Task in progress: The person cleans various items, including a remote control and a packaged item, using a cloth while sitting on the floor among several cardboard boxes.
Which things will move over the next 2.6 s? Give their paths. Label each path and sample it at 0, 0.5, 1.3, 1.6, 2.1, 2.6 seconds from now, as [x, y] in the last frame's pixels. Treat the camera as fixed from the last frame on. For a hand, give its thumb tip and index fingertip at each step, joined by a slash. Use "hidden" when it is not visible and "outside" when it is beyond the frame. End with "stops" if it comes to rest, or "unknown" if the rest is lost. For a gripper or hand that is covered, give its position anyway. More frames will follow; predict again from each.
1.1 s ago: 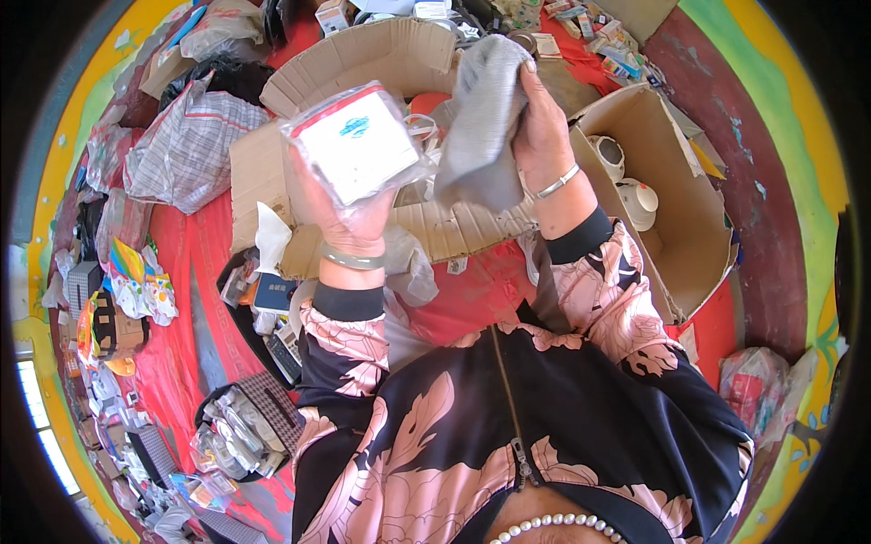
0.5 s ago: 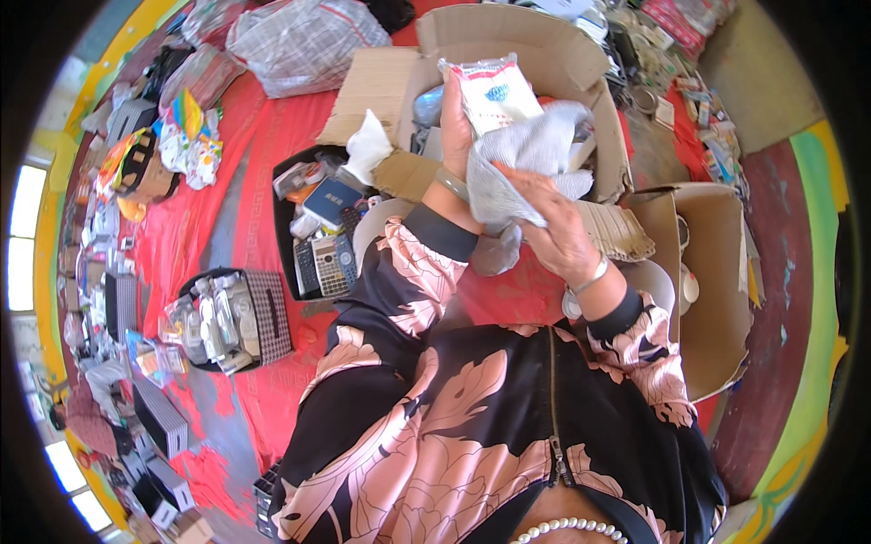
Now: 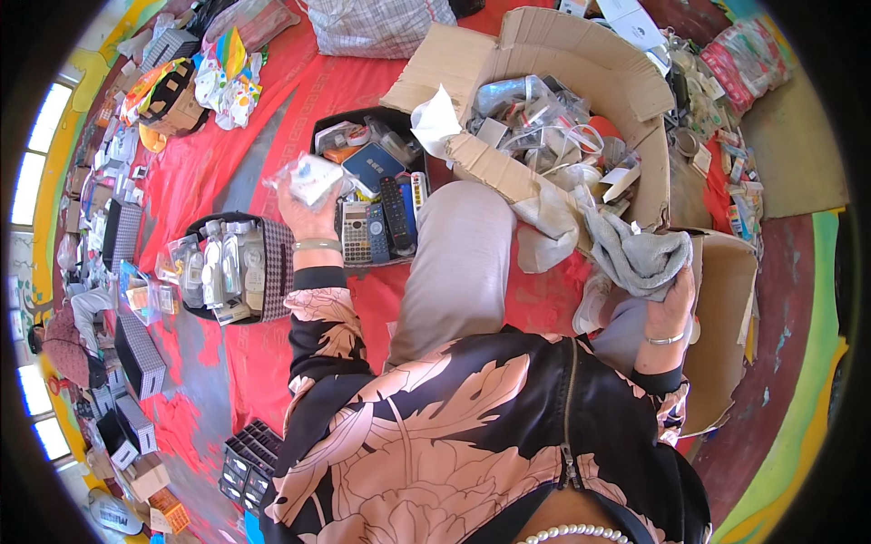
white packet in clear plastic bag: [312, 178] [381, 130] hidden hidden [335, 142] [337, 135]
left hand: [287, 173]/[300, 158] [381, 125]/[381, 126] [330, 147]/[321, 139] [332, 149]/[330, 143] [343, 159]/[335, 150] [338, 148]/[329, 137]

